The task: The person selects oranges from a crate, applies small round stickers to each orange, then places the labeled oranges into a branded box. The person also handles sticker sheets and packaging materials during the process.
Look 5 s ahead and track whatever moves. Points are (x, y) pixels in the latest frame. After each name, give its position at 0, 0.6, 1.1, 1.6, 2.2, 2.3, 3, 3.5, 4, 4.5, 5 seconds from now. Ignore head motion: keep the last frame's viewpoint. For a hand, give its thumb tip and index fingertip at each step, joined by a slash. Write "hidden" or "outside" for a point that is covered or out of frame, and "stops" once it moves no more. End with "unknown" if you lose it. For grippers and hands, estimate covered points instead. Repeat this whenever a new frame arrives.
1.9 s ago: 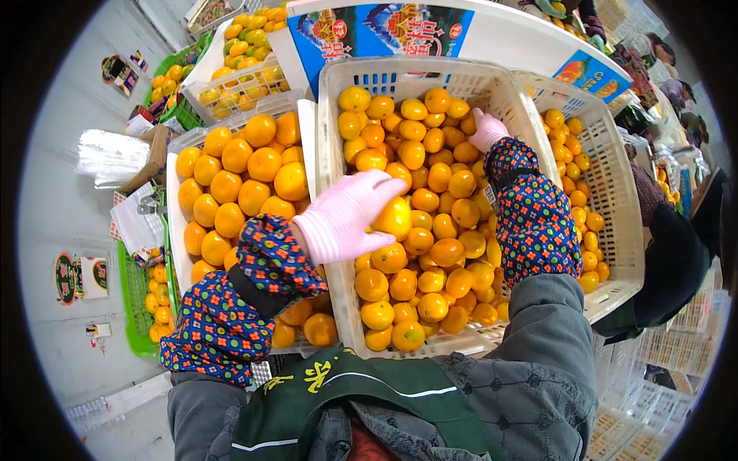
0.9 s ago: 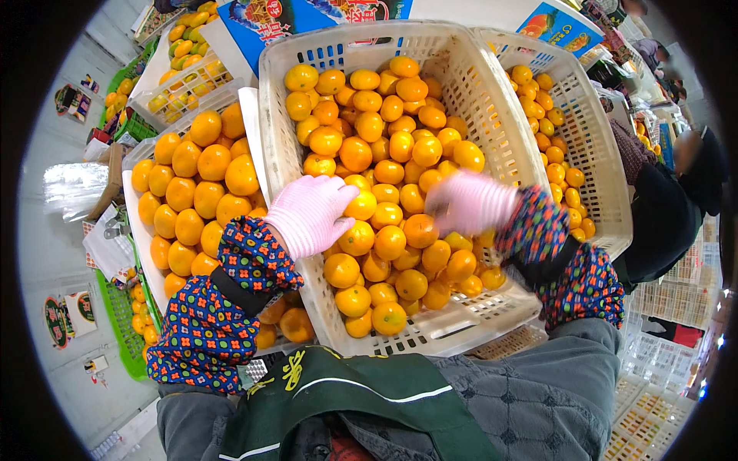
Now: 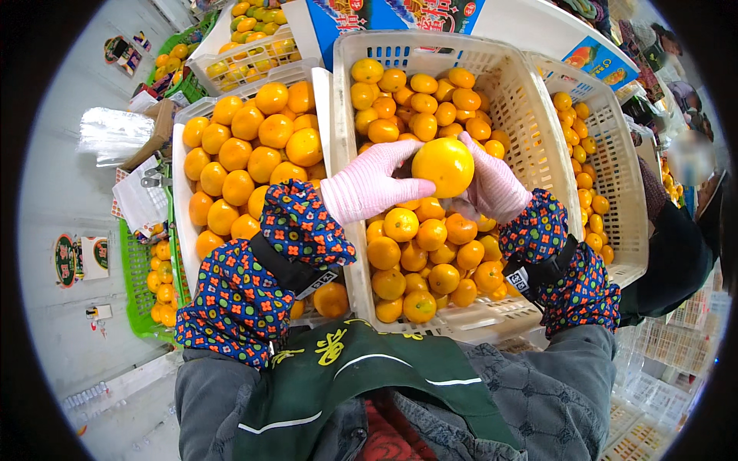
yellowish orange: (443, 167) (388, 210) (378, 178) (380, 168) (388, 188) (392, 203) (406, 273) (419, 304) hidden hidden hidden
left hand: (428, 189)/(434, 157) (385, 233)/(396, 173) (376, 205)/(392, 151) (379, 190)/(394, 143) (387, 211)/(397, 166) (388, 226)/(398, 182) (403, 294)/(396, 254) (396, 325)/(404, 290) (432, 254)/(414, 202) (154, 257)/(149, 239) (139, 267)/(141, 233)
right hand: (465, 132)/(431, 161) (413, 201)/(389, 196) (583, 229)/(574, 213) (509, 256)/(515, 246) (497, 233)/(501, 226) (479, 209)/(482, 199) (405, 132)/(403, 111) (410, 161)/(420, 149) (432, 184)/(428, 156) (464, 230)/(465, 204) (393, 262)/(389, 236)

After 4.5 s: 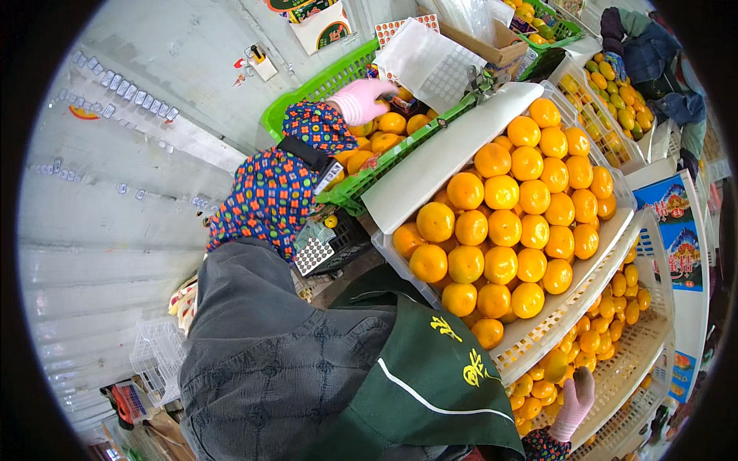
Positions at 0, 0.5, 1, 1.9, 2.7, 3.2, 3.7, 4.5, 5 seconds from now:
large orange: hidden (400, 98) (574, 300) (603, 211) (608, 215) stops
left hand: (383, 109)/(394, 91) (396, 108)/(419, 87) (542, 299)/(595, 276) (587, 215)/(612, 199) (568, 247)/(587, 234) (592, 244)/(605, 227) (602, 271)/(622, 237) (334, 188)/(386, 212) (277, 191)/(336, 197)
right hand: (569, 379)/(581, 365) (547, 360)/(560, 345) (571, 301)/(569, 288) (574, 351)/(581, 335) (573, 345)/(579, 332) (573, 350)/(583, 337) (583, 352)/(595, 335) (376, 234)/(378, 225) (410, 207)/(417, 212)

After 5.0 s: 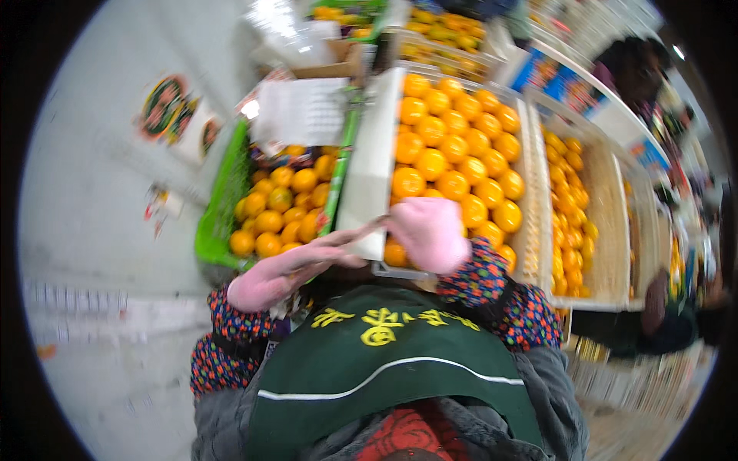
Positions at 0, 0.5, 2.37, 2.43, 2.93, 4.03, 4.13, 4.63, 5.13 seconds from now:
sheet of round red stickers: (309, 113) (309, 113) (381, 194) (374, 206) (553, 323) (566, 355) (555, 347) (508, 309) (486, 319)
left hand: (300, 287)/(348, 254) (250, 172)/(253, 159) (347, 162)/(365, 142) (347, 194)/(365, 172) (451, 252)/(453, 208) (545, 249)/(555, 220) (557, 304)/(577, 259) (509, 297)/(521, 257) (471, 301)/(466, 304)
right hand: (390, 223)/(396, 223) (307, 226)/(312, 209) (415, 274)/(433, 245) (394, 277)/(391, 254) (586, 351)/(587, 334) (585, 372)/(578, 344) (580, 359)/(568, 332) (543, 319)/(558, 291) (523, 318)/(524, 313)

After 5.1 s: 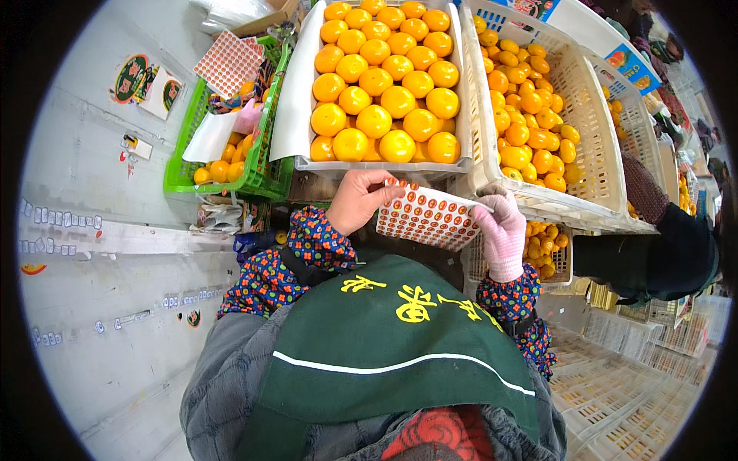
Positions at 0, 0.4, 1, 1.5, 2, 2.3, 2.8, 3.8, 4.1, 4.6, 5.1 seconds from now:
sheet of round red stickers: (428, 214) (426, 221) (422, 226) (425, 233) (428, 232) (425, 230) (422, 228) (421, 201) (439, 64) (422, 56) (422, 56)
left hand: (401, 191)/(398, 196) (385, 168)/(389, 159) (387, 150)/(386, 151) (384, 122)/(373, 105) (351, 88)/(341, 66) (358, 89)/(352, 65) (359, 82)/(360, 75) (344, 93)/(338, 71) (341, 129)/(337, 111) (343, 134)/(334, 110) (340, 138)/(333, 111)
right hand: (473, 211)/(475, 206) (466, 193)/(465, 188) (460, 197)/(459, 193) (464, 210)/(464, 205) (466, 211)/(465, 205) (464, 208)/(462, 205) (468, 213)/(468, 211) (463, 169)/(463, 163) (487, 48)/(505, 37) (362, 115)/(355, 90) (360, 122)/(364, 105)

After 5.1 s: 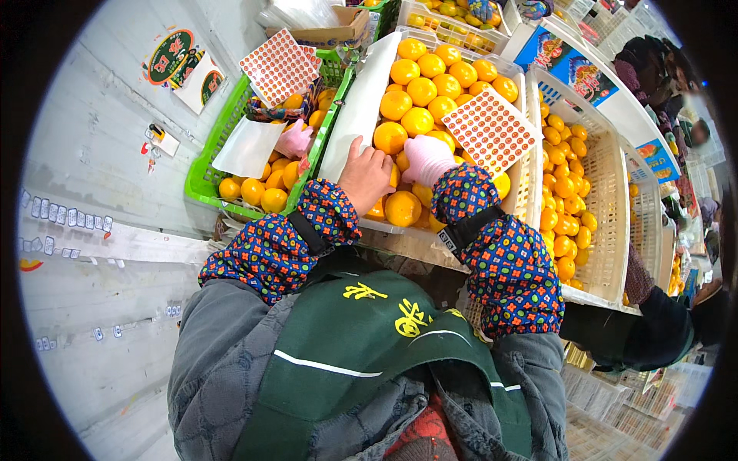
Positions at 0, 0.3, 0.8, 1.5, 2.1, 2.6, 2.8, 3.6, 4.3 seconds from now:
large orange: hidden hidden hidden hidden hidden (334, 188) (387, 221) (419, 157) (408, 162)
orange: hidden hidden hidden (388, 140) (388, 140) (388, 140) (388, 140) (391, 120) (331, 105)
left hand: (386, 190)/(385, 159) (411, 168)/(420, 154) (405, 169)/(416, 154) (360, 224)/(364, 214) (287, 192)/(303, 162) (321, 214)/(337, 167) (369, 232)/(395, 186) (397, 119)/(398, 112) (335, 120)/(335, 86)
right hand: (409, 178)/(416, 160) (484, 186)/(497, 166) (462, 242)/(469, 221) (493, 222)/(500, 201) (516, 183)/(522, 164) (393, 208)/(389, 177) (399, 223)/(390, 202) (421, 165)/(437, 142) (416, 174)/(413, 154)

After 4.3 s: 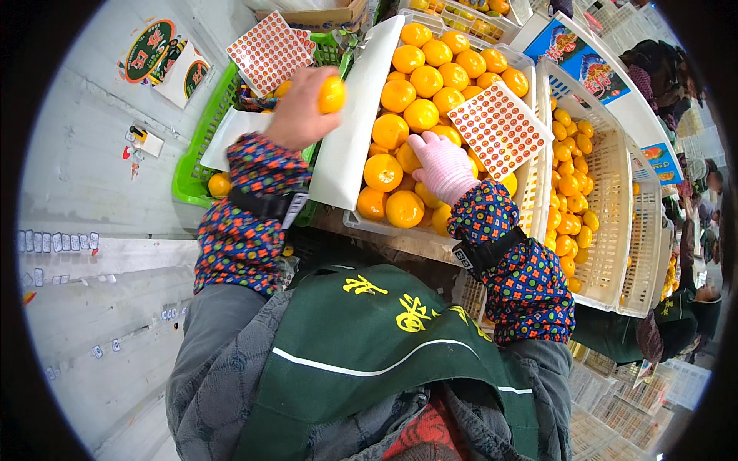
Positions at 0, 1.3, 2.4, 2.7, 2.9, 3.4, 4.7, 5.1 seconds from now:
sheet of round red stickers: (499, 129) (499, 129) (508, 136) (479, 249) (464, 277) (456, 274) (447, 279) (448, 291)
left hand: (334, 111)/(335, 74) (410, 172)/(426, 133) (492, 89)/(513, 58) (448, 192)/(469, 171) (430, 223)/(444, 202) (425, 233)/(428, 229) (479, 246)/(484, 235) (480, 255)/(486, 250)
right hand: (421, 169)/(418, 147) (487, 264)/(502, 242) (506, 295)/(521, 275) (535, 279)/(560, 232) (502, 277)/(537, 226) (491, 271)/(498, 251) (478, 259)/(470, 255) (478, 264)/(472, 262)

